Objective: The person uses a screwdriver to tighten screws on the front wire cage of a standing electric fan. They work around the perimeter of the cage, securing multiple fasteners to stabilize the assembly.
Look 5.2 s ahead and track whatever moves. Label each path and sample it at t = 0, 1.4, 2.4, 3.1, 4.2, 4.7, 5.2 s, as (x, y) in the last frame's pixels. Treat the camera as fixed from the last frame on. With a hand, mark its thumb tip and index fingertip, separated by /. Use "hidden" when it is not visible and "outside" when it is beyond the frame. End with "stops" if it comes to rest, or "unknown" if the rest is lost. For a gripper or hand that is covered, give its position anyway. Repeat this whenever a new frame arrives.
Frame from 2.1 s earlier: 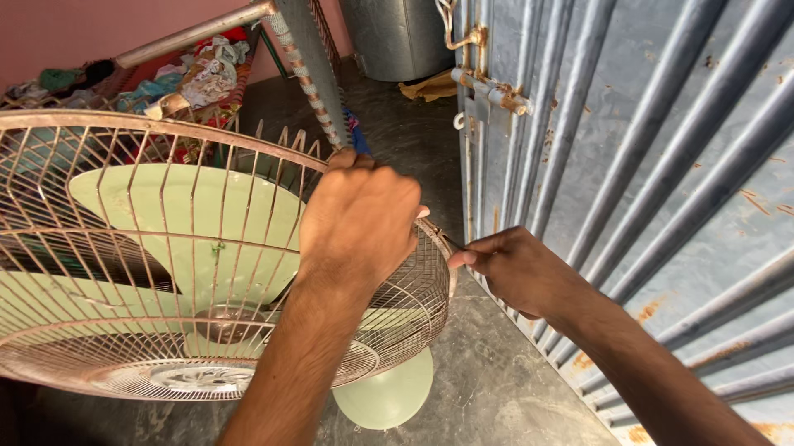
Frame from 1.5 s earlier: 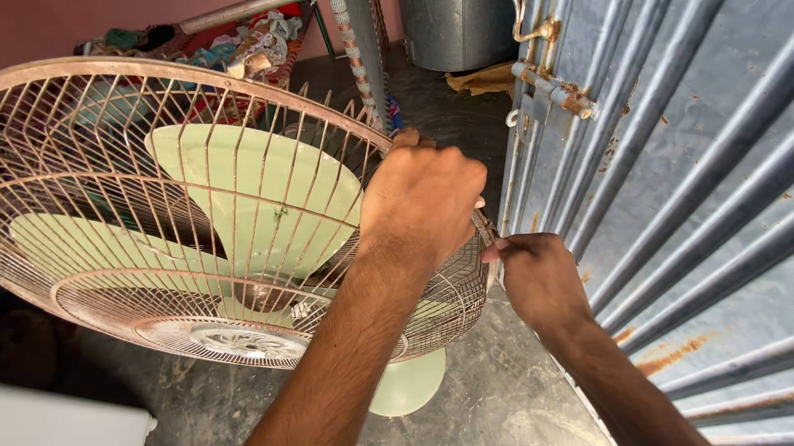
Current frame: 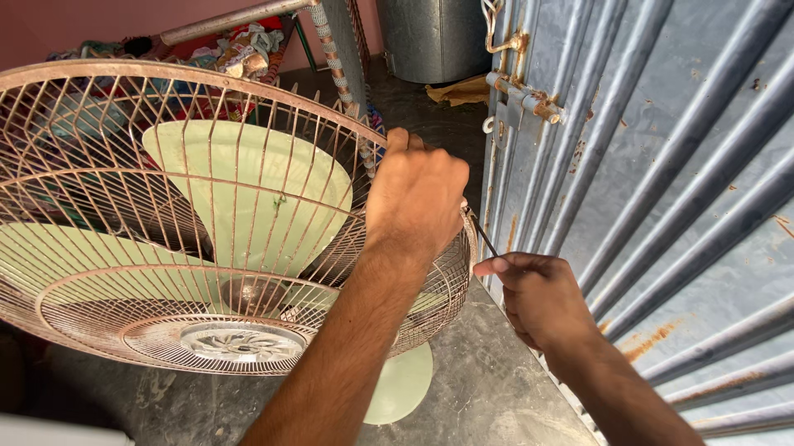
black-handled screwdriver: (491, 250) (484, 254) (479, 265) (482, 260) (504, 283) (500, 266) (477, 239)
left hand: (436, 202)/(421, 206) (434, 195)/(428, 202) (438, 214)/(436, 215) (439, 208)/(430, 207) (443, 204)/(429, 203) (443, 216)/(429, 204) (438, 219)/(427, 204)
right hand: (501, 261)/(481, 275) (491, 277)/(487, 263) (479, 265)/(461, 268) (477, 268)/(464, 272) (499, 281)/(476, 274) (492, 245)/(473, 261) (479, 238)/(471, 260)

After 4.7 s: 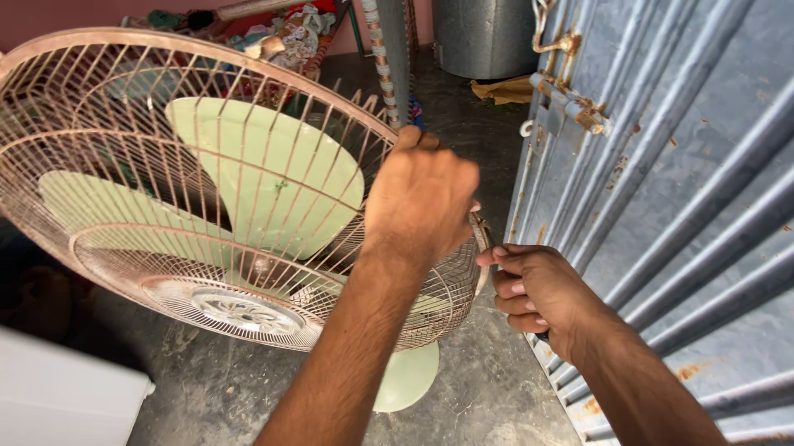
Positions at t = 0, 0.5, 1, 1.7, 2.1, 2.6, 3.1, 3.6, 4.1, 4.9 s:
black-handled screwdriver: (509, 275) (489, 244) (513, 275) (507, 379) (482, 379) (464, 366) (457, 361) (455, 347) (457, 330) (449, 359)
left hand: (455, 215)/(442, 200) (449, 217)/(440, 201) (437, 208)/(442, 167) (475, 376)/(461, 362) (448, 365)/(429, 339) (440, 387)/(430, 333) (428, 394)/(423, 331) (417, 389)/(418, 326) (398, 386)/(418, 324) (413, 386)/(416, 325)
right hand: (503, 252)/(480, 266) (491, 243)/(479, 264) (503, 300)/(491, 287) (512, 396)/(502, 372) (482, 381)/(470, 370) (466, 362)/(455, 354) (458, 356)/(448, 345) (461, 340)/(440, 337) (455, 334)/(456, 330) (456, 340)/(442, 344)

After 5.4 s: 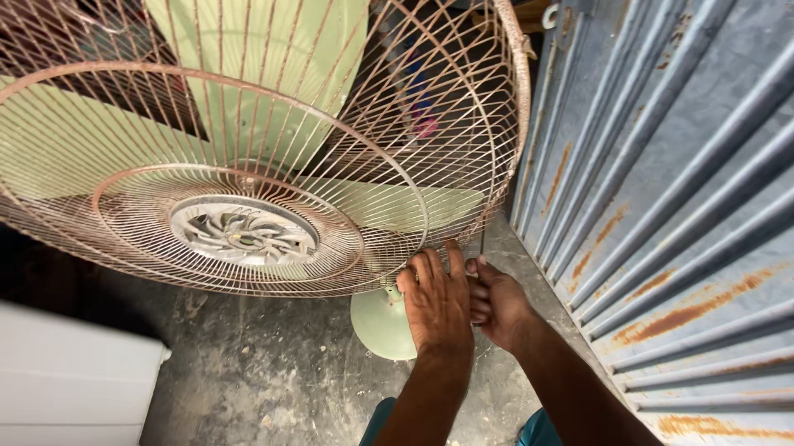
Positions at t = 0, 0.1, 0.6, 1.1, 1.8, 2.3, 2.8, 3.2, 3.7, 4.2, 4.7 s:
black-handled screwdriver: (481, 254) (486, 252) (492, 249) (503, 254) (494, 263) (492, 252) (488, 242) (493, 254) (489, 258) (489, 276) (487, 268)
left hand: (443, 322)/(443, 241) (437, 313)/(445, 237) (432, 303)/(444, 234) (451, 304)/(449, 231) (462, 275)/(448, 270) (444, 257)/(448, 228) (442, 248)/(451, 234) (449, 255)/(470, 233) (448, 262)/(466, 239) (461, 282)/(457, 275) (465, 266)/(480, 241)
right hand: (484, 256)/(472, 273) (487, 254)/(478, 271) (492, 259)/(479, 270) (499, 257)/(491, 268) (485, 267)/(479, 261) (485, 253)/(483, 234) (479, 249)/(479, 229) (489, 261)/(478, 242) (489, 260)/(476, 249) (485, 273)/(498, 246) (486, 268)/(480, 247)

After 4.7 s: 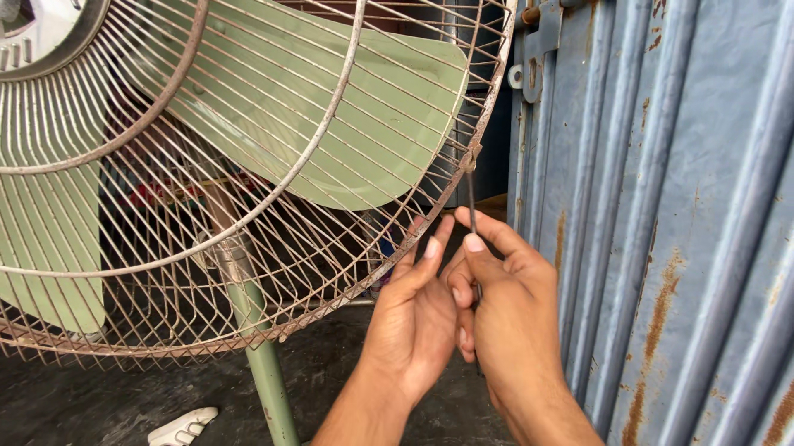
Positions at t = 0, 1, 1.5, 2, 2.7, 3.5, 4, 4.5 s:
black-handled screwdriver: (475, 254) (467, 249) (473, 214) (483, 213) (485, 181) (475, 249) (487, 206) (502, 189)
left hand: (427, 241)/(455, 214) (434, 211)/(459, 193) (421, 207)/(440, 197) (415, 211)/(435, 196) (413, 212)/(428, 205) (410, 212)/(447, 231) (410, 216)/(437, 210) (414, 212)/(432, 205)
right hand: (472, 234)/(457, 213) (468, 217)/(438, 208) (466, 219)/(450, 218) (477, 219)/(474, 202) (504, 217)/(491, 173) (472, 228)/(436, 224) (489, 210)/(460, 230) (519, 212)/(514, 210)

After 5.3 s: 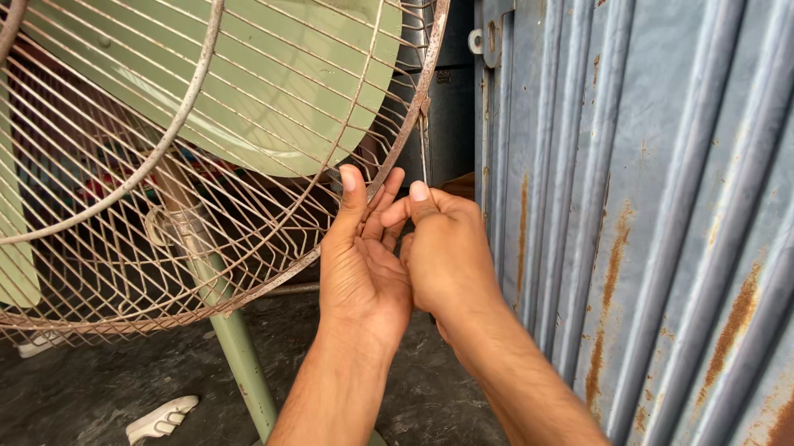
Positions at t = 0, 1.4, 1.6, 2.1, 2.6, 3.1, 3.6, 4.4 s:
black-handled screwdriver: (426, 176) (475, 126) (470, 113) (438, 101) (436, 106) (450, 108) (465, 141) (247, 396)
left hand: (342, 171)/(380, 171) (334, 184)/(382, 175) (334, 181)/(379, 167) (332, 148)/(404, 133) (335, 146)/(397, 140) (340, 147)/(393, 153) (340, 158)/(392, 150) (104, 350)/(178, 325)
right hand: (418, 183)/(389, 225) (424, 136)/(416, 107) (422, 125)/(408, 103) (419, 115)/(421, 107) (420, 108)/(427, 107) (441, 113)/(438, 113) (431, 140)/(415, 118) (235, 403)/(216, 393)

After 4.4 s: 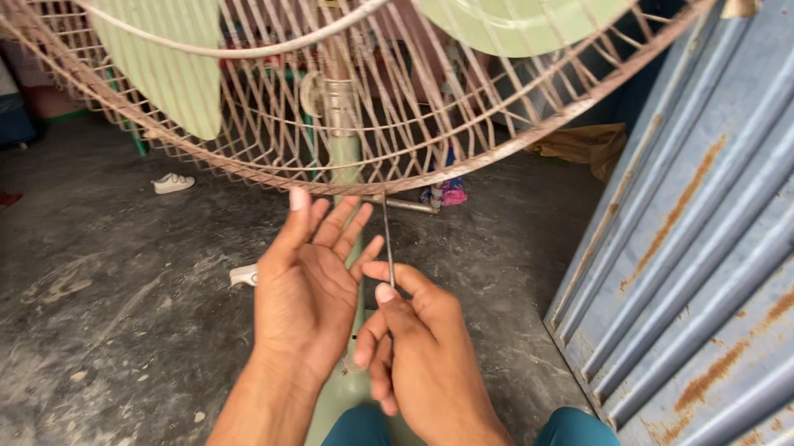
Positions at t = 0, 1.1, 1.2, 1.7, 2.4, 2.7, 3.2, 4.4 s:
black-handled screwdriver: (392, 282) (392, 304) (392, 303) (384, 295) (392, 278) (389, 271) (390, 254) (413, 269)
left hand: (292, 197)/(331, 196) (326, 210)/(341, 190) (327, 209)/(343, 191) (352, 202)/(343, 193) (357, 193)/(352, 191) (363, 196)/(355, 195) (391, 192)/(376, 180) (399, 192)/(381, 184)
right hand: (386, 285)/(361, 270) (382, 274)/(366, 261) (384, 272)/(368, 261) (377, 260)/(360, 243) (383, 252)/(355, 231) (378, 252)/(364, 233) (383, 222)/(359, 212) (403, 246)/(398, 218)

